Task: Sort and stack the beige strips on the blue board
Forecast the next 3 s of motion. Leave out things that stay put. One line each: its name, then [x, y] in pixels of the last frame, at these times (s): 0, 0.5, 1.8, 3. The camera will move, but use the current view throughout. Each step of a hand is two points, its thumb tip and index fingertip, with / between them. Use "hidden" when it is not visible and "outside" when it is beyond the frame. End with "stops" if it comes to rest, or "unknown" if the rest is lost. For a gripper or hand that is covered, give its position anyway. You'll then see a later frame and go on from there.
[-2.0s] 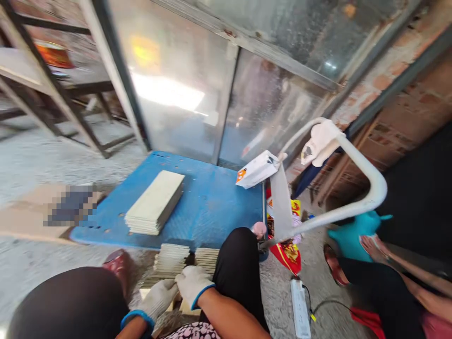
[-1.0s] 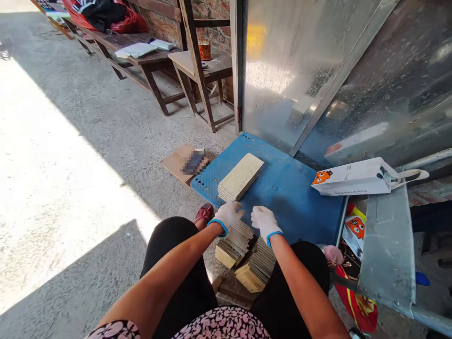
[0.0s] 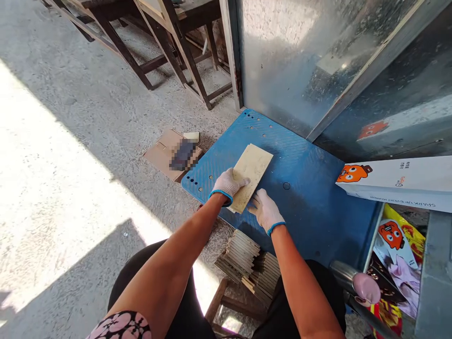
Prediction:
thick bundle of beige strips: [249, 176] [266, 184] [273, 197] [262, 274]
left hand: [249, 181]/[237, 177] [260, 200]/[250, 183] [275, 191]/[257, 178] unknown
right hand: [260, 189]/[253, 189] [268, 188]/[258, 192] [268, 206]/[270, 201] [251, 307]/[247, 254]

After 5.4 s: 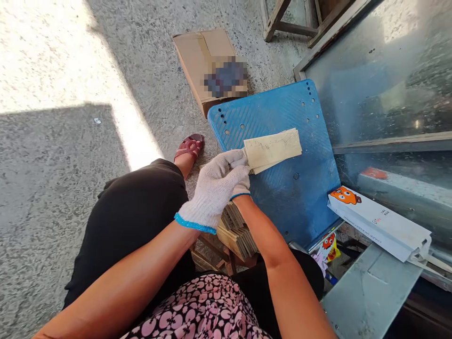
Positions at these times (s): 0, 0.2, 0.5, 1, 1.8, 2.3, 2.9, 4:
bundle of beige strips: [273, 151] [273, 151] [273, 151] [273, 149] [276, 153] [278, 163] [280, 173] [267, 219]
left hand: [253, 167]/[246, 158] [255, 169]/[245, 157] [274, 187]/[267, 170] [264, 150]/[254, 135] [269, 156]/[258, 149] [268, 172]/[258, 158] [274, 182]/[262, 172] [275, 238]/[269, 212]

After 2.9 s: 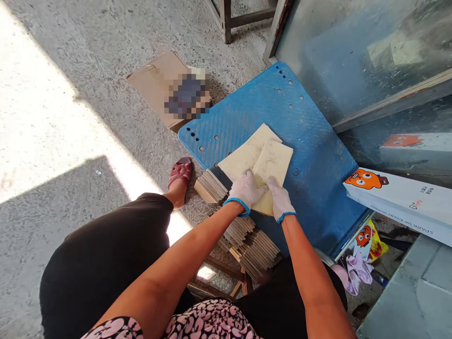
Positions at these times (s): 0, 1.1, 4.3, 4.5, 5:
bundle of beige strips: [270, 174] [234, 246] hidden hidden hidden
left hand: [264, 187]/[251, 179] [236, 277]/[238, 237] [234, 172]/[229, 160] [238, 169]/[232, 158] [239, 165]/[231, 156]
right hand: [266, 178]/[266, 178] [266, 254]/[279, 211] [257, 175]/[256, 177] [254, 170]/[250, 168] [258, 166]/[251, 169]

